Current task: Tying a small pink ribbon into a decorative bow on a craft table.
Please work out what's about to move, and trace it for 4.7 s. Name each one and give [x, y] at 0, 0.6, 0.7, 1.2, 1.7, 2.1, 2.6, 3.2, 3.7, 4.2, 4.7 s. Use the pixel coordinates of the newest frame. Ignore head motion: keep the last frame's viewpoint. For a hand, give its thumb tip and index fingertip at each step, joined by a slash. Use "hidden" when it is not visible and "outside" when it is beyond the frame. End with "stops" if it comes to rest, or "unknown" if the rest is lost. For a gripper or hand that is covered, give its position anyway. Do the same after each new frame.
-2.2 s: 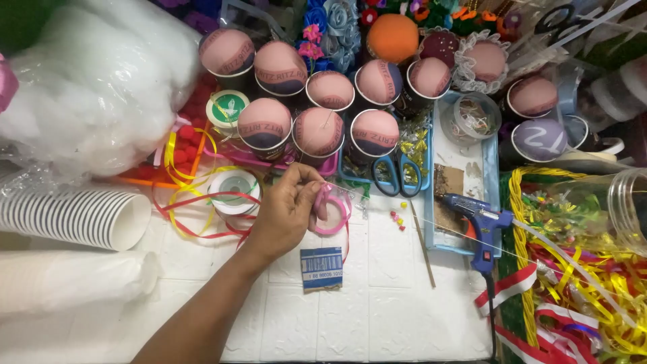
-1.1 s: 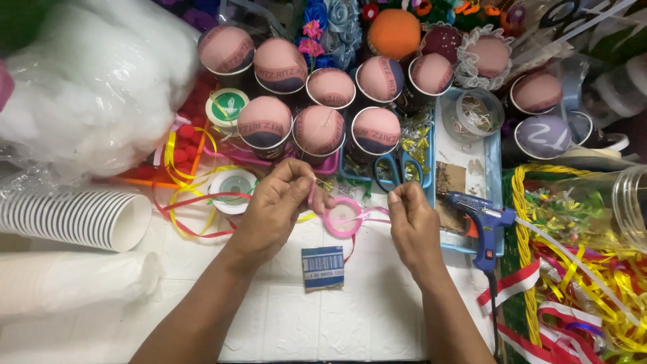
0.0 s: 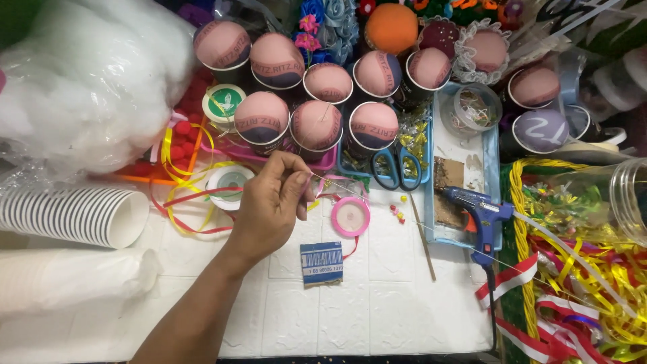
thin pink ribbon: [315, 186] [303, 230] [302, 233] [328, 207] [338, 223] [340, 221] [339, 224] [343, 221] [343, 214] [345, 213] [341, 209]
pink ribbon spool: [350, 216] [328, 209] [318, 205] [305, 203] [294, 201] [287, 199] stops
sewing needle with white thread: [445, 233] [350, 222] [340, 216] [408, 199] [359, 202] [363, 197] [344, 211] [361, 201] [349, 205] [350, 203] [345, 201]
left hand: [300, 173]/[308, 176] [303, 219]/[310, 222] [303, 220]/[310, 222] [328, 191]/[333, 193] [335, 197]/[340, 200] [339, 203]/[342, 199] [340, 204]/[344, 204] [337, 206]/[344, 205] [345, 209]/[346, 198] [346, 209]/[350, 214] [338, 207]/[345, 209]
right hand: [620, 306]/[612, 310] [368, 210]/[366, 215] [349, 208]/[346, 214] [413, 201]/[408, 204] [369, 200]/[361, 205] [372, 199]/[362, 186] [348, 216]/[345, 218] [373, 200]/[363, 196] [352, 204]/[348, 208] [355, 201]/[351, 206] [355, 202]/[345, 210]

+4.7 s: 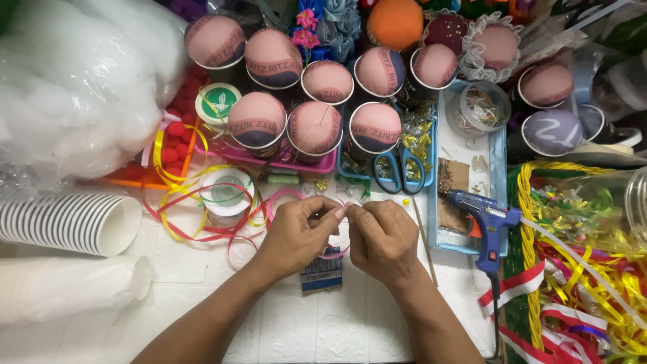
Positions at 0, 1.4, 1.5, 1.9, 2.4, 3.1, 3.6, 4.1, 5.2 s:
left hand: [339, 212]/[346, 214] [338, 210]/[345, 215] [337, 208]/[344, 213] [341, 207]/[351, 208] [343, 210]/[348, 216] [339, 205]/[343, 215] [342, 209]/[350, 211] [344, 215]/[351, 217] [338, 199]/[344, 208]
right hand: [356, 207]/[346, 216] [354, 209]/[344, 216] [355, 210]/[342, 214] [360, 206]/[348, 202] [358, 208]/[352, 211] [355, 211]/[341, 212] [360, 206]/[348, 201] [359, 209]/[353, 213] [366, 212]/[349, 201]

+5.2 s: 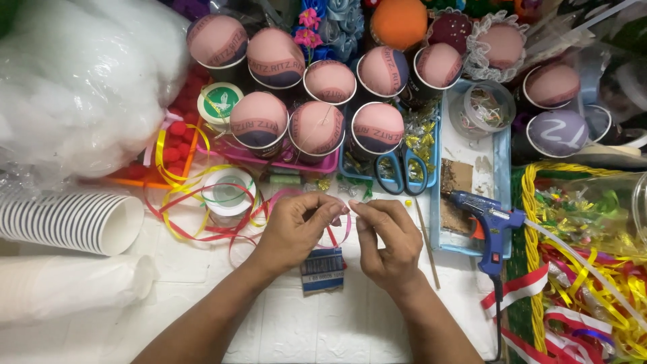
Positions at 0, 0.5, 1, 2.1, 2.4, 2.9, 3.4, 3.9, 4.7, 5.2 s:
sewing needle with white thread: [350, 206] [365, 208] [358, 216] [353, 214] [354, 217] [355, 215] [354, 216] [354, 217] [354, 215] [350, 212]
left hand: [339, 200]/[345, 209] [338, 199]/[342, 206] [338, 202]/[343, 210] [343, 206]/[349, 209] [339, 201]/[346, 214] [344, 206]/[345, 222] [344, 207]/[342, 225] [343, 208]/[346, 224] [345, 209]/[349, 222] [340, 206]/[347, 217]
right hand: [367, 214]/[350, 202] [382, 206]/[387, 167] [367, 217]/[374, 167] [358, 216]/[355, 217] [364, 219]/[357, 221] [368, 220]/[357, 219] [368, 222]/[355, 222] [370, 221]/[358, 224] [363, 223]/[356, 225] [359, 218]/[353, 223]

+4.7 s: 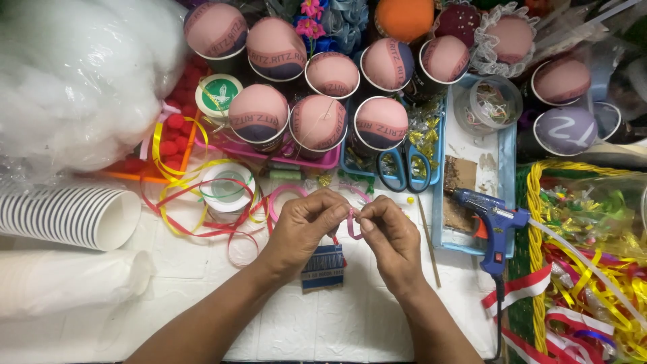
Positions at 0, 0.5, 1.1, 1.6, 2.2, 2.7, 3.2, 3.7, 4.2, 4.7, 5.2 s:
thin pink ribbon: [353, 222] [350, 221] [353, 223] [351, 219] [347, 223] [355, 222] [354, 223] [358, 214] [335, 202] [335, 200] [336, 212]
sewing needle with white thread: [356, 212] [352, 209] [355, 208] [353, 207] [351, 208] [357, 206] [354, 208] [459, 229] [462, 240] [464, 250] [344, 206]
left hand: [348, 207]/[351, 220] [343, 203]/[349, 214] [347, 205]/[353, 214] [344, 204]/[352, 208] [339, 204]/[348, 209] [349, 206]/[355, 212] [353, 213]/[357, 215] [344, 205]/[351, 208] [321, 185]/[331, 186] [321, 184]/[330, 194] [325, 191]/[335, 204]
right hand: [366, 221]/[359, 222] [361, 215]/[355, 220] [361, 216]/[355, 220] [356, 218]/[355, 221] [352, 216]/[350, 221] [364, 210]/[373, 199] [358, 209]/[355, 208] [562, 232]/[548, 230] unknown

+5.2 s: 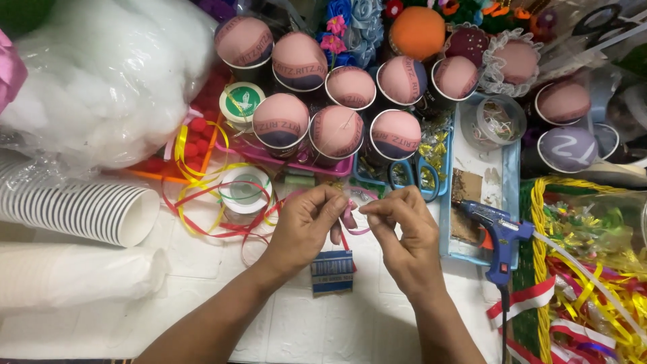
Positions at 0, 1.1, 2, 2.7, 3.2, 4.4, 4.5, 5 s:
thin pink ribbon: [353, 216] [355, 220] [359, 222] [359, 225] [363, 226] [369, 222] [369, 222] [363, 224]
sewing needle with white thread: [362, 210] [363, 215] [364, 216] [362, 211] [364, 210] [371, 209] [370, 210] [391, 212]
left hand: [343, 195]/[351, 209] [350, 200]/[355, 217] [350, 206]/[357, 219] [350, 207]/[359, 215] [354, 208]/[363, 218] [362, 210]/[367, 216] [361, 210]/[366, 216] [352, 211]/[353, 226]
right hand: [374, 214]/[362, 210] [370, 216]/[361, 214] [372, 216]/[366, 221] [363, 218]/[367, 217] [369, 217]/[372, 212] [416, 232]/[382, 175] [425, 225]/[390, 174] [431, 200]/[424, 169]

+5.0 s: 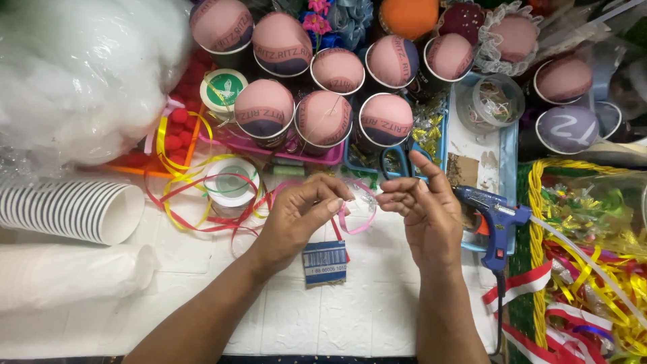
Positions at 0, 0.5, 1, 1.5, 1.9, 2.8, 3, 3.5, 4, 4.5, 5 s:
thin pink ribbon: [351, 214] [329, 221] [335, 222] [338, 209] [353, 228] [346, 208] stops
sewing needle with white thread: [382, 200] [411, 244] [397, 240] [381, 235] [367, 230] [354, 208] stops
left hand: [339, 201]/[340, 216] [317, 203]/[321, 220] [321, 202]/[327, 219] [325, 192]/[332, 207] [348, 208]/[348, 224] [339, 193]/[347, 206] [340, 193]/[345, 211] stops
right hand: [423, 186]/[416, 154] [437, 238]/[430, 218] [421, 259]/[421, 257] [421, 244]/[419, 248] [372, 232]/[373, 229] [361, 213]/[361, 218] [362, 214]/[361, 221] [364, 212]/[363, 218] [365, 212]/[361, 218] [362, 212]/[359, 218] [356, 209]/[357, 216]

